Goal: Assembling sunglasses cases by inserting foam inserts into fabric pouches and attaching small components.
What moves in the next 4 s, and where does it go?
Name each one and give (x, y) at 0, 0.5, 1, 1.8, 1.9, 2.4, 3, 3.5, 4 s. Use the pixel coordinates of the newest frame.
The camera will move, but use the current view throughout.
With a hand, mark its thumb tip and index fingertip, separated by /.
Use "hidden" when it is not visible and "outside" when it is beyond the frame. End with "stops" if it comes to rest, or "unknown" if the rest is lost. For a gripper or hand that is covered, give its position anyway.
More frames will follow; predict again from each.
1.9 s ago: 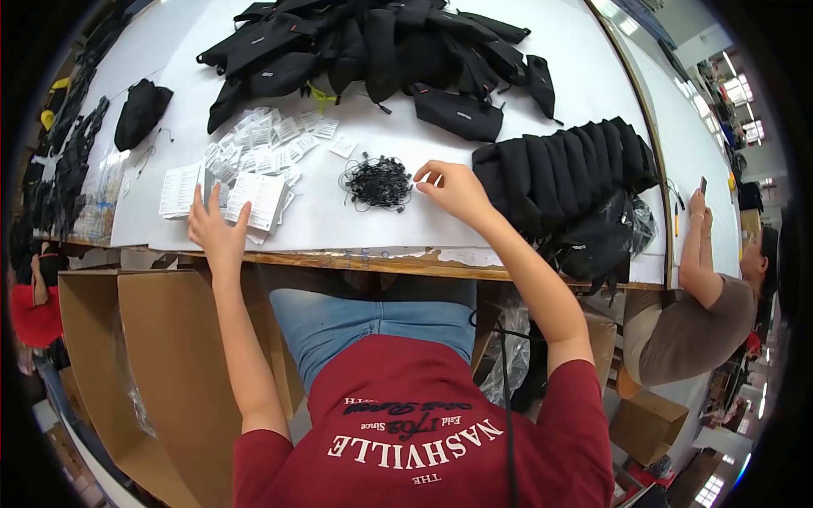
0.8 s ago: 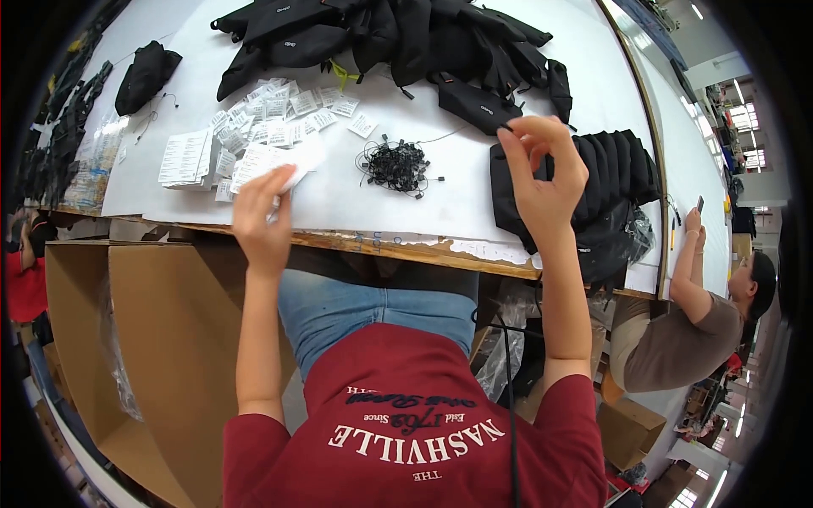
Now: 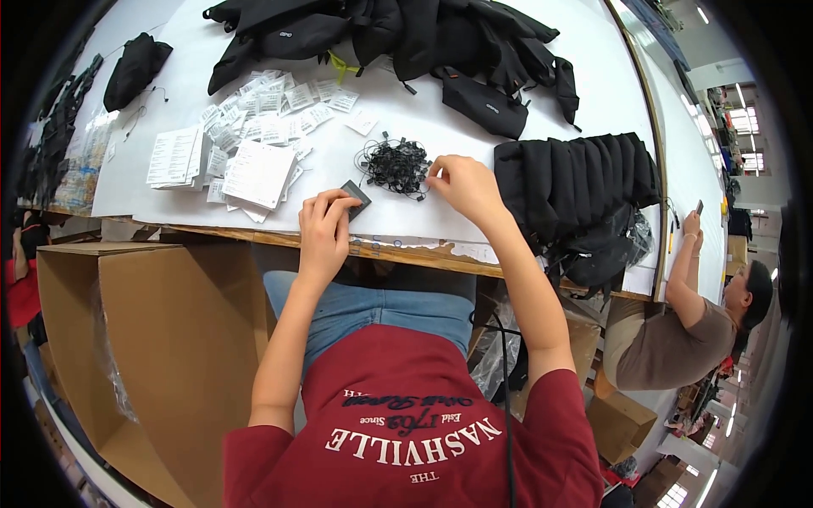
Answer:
black fabric zip pouch: (484, 107) (484, 107) (484, 107) (484, 107) (484, 107) (484, 107) (484, 107) (488, 120) (448, 161)
black and white hang tag: (353, 199) (341, 198) (401, 245) (415, 251) (415, 251) (424, 283) (419, 220) (420, 223) (445, 276)
black tag string fastener: (429, 182) (437, 208) (428, 230) (428, 236) (426, 236) (417, 240) (440, 185) (438, 183) (466, 236)
left hand: (345, 215)/(354, 204) (349, 208)/(347, 195) (398, 240)/(396, 212) (415, 252)/(424, 225) (419, 253)/(426, 227) (408, 243)/(410, 239) (444, 78)/(457, 60) (450, 126)/(436, 108) (436, 216)/(451, 210)
right hand: (429, 182)/(436, 179) (447, 206)/(443, 208) (431, 231)/(435, 235) (426, 238)/(423, 237) (428, 238)/(425, 238) (419, 237)/(415, 253) (448, 191)/(439, 201) (448, 190)/(440, 200) (465, 239)/(459, 249)

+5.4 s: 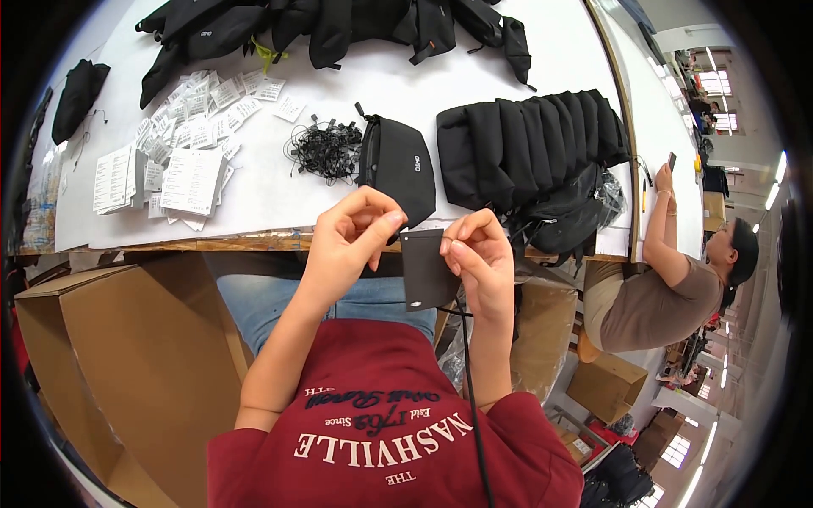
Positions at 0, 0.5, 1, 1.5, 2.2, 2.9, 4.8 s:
black fabric zip pouch: (400, 169) (391, 167) (388, 171) (386, 166) (387, 161) (389, 163) (382, 216)
black and white hang tag: (428, 269) (367, 278) (357, 272) (347, 272) (362, 274) (357, 273) hidden
black tag string fastener: (423, 232) (407, 239) (379, 239) (370, 227) (392, 215) (392, 220) hidden
left hand: (395, 216)/(398, 220) (398, 226)/(399, 235) (376, 210)/(380, 220) (372, 198)/(377, 209) (384, 216)/(380, 221) (385, 221)/(381, 226) (361, 235)/(375, 210)
right hand: (450, 247)/(463, 237) (409, 262)/(413, 255) (375, 276)/(381, 271) (368, 246)/(377, 246) (399, 213)/(395, 216) (396, 219)/(393, 222) (417, 232)/(421, 225)

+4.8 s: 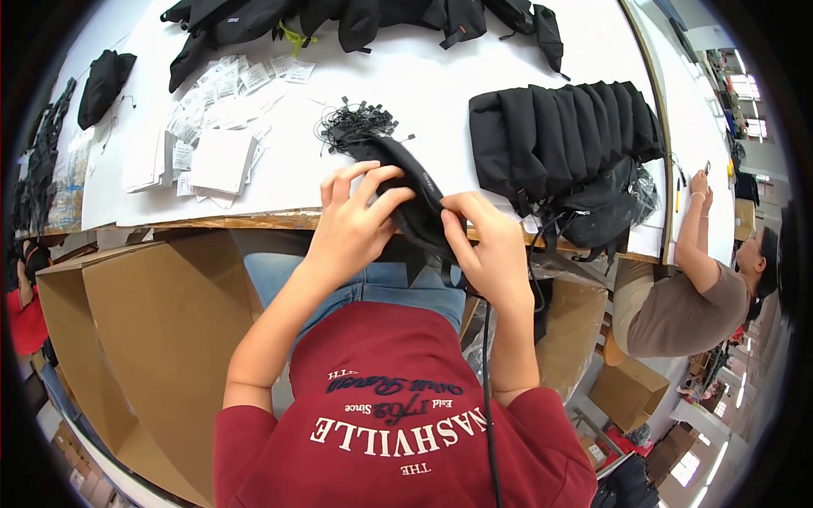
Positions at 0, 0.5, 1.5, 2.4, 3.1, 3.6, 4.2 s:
black fabric zip pouch: (413, 197) (410, 248) (396, 234) (360, 292) (365, 294) (393, 283) (370, 280)
black and white hang tag: hidden hidden (468, 263) (493, 193) (468, 185) hidden hidden
left hand: (391, 216)/(406, 191) (374, 255)/(389, 242) (367, 263)/(377, 243) (342, 312)/(335, 302) (345, 322)/(343, 307) (358, 295)/(368, 288) (318, 103)/(328, 86)
right hand: (448, 214)/(451, 208) (452, 242)/(452, 237) (446, 232)/(447, 193) (494, 205)/(497, 199) (486, 167)/(465, 170) (387, 280)/(398, 275) (397, 315)/(416, 294)

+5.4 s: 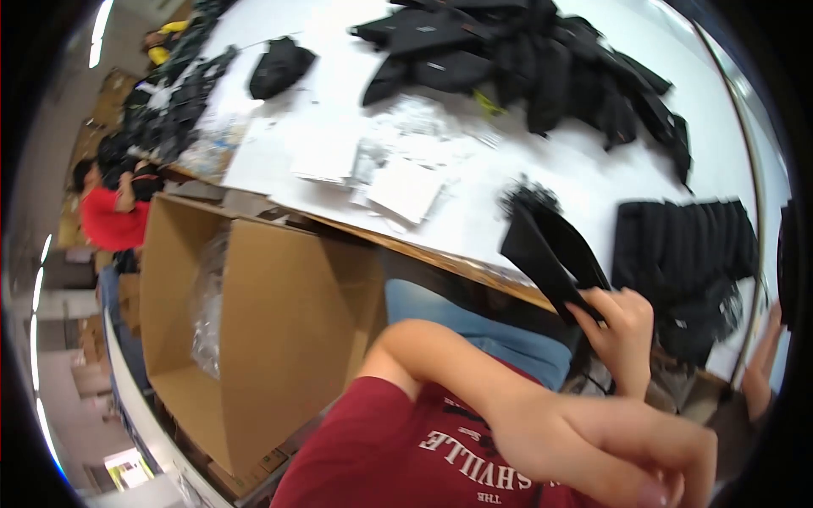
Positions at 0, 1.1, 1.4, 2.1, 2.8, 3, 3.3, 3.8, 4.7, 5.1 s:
black fabric zip pouch: (553, 260) (528, 227) (510, 228) (556, 271) (550, 287) (543, 301) (530, 321) (516, 330) (521, 275) (512, 261)
left hand: (635, 490)/(644, 497) (498, 260)/(514, 229) (493, 244)/(508, 232) (546, 291)/(549, 259) (556, 251)/(560, 247) (556, 236)/(558, 244) (554, 248)/(568, 267) (544, 252)/(554, 262) (532, 182)/(545, 203) (512, 179)/(528, 190)
right hand: (582, 308)/(595, 306) (550, 290)/(565, 281) (539, 288)/(553, 286) (607, 245)/(616, 241) (583, 278)/(588, 270) (584, 273)/(588, 267) (585, 276)/(590, 269) (553, 321)/(558, 315) (524, 346)/(528, 340) (541, 333)/(546, 313)

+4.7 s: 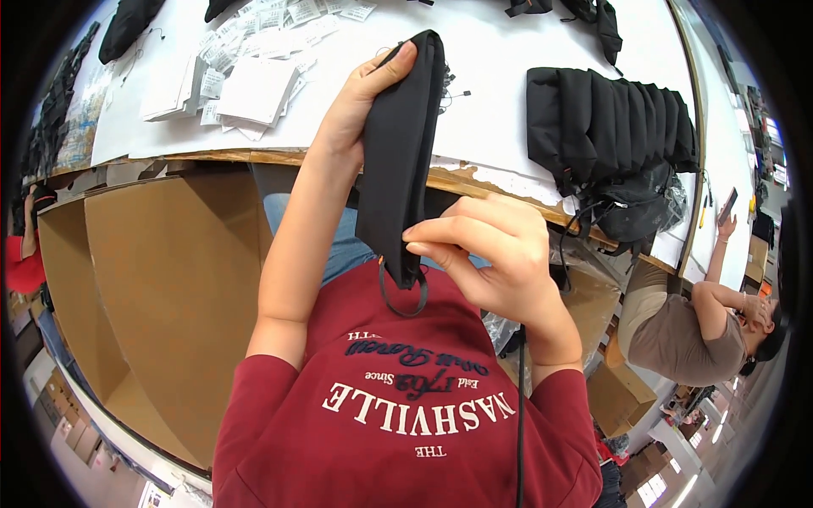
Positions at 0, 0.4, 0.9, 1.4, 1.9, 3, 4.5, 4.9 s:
black fabric zip pouch: (400, 152) (392, 141) (443, 153) (437, 171) (495, 140) (605, 111) stops
black and white hang tag: hidden hidden hidden hidden hidden (262, 92) (258, 74) (250, 81)
black tag string fastener: hidden hidden hidden hidden hidden (461, 97) (444, 88) (499, 111)
left hand: (402, 36)/(426, 64) (376, 40)/(402, 52) (352, 118)/(389, 118) (386, 196)/(370, 143) (377, 173)/(378, 130) (374, 212)/(381, 213) (268, 90)/(254, 83) (239, 83)/(239, 70)
right hand: (421, 246)/(424, 238) (442, 226)/(443, 198) (497, 196)/(473, 152) (503, 170)/(503, 126) (565, 154)/(559, 135) (477, 98)/(485, 91) (446, 88)/(449, 87) (510, 128)/(520, 126)

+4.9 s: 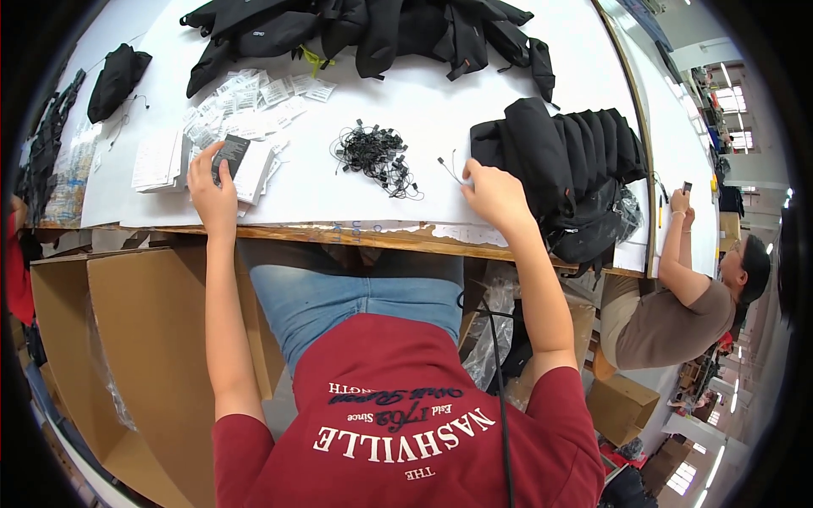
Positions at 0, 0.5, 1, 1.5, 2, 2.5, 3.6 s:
black and white hang tag: (230, 157) (233, 156) (235, 166) (240, 150) (378, 198) (383, 208) (397, 247)
black tag string fastener: (451, 169) (447, 166) (453, 200) (408, 183) (402, 183) (410, 186) (418, 204)
black fabric zip pouch: (379, 37) (379, 37) (379, 37) (379, 37) (379, 37) (379, 37) (367, 3)
left hand: (221, 160)/(220, 148) (244, 161)/(231, 148) (240, 149)/(234, 150) (247, 139)/(242, 129) (372, 194)/(381, 169) (388, 198)/(396, 175) (354, 43)/(343, 23)
right hand: (463, 183)/(471, 179) (454, 163)/(462, 161) (461, 194)/(460, 200) (417, 184)/(418, 187) (394, 189)/(400, 188) (405, 188)/(402, 191) (428, 231)/(419, 240)

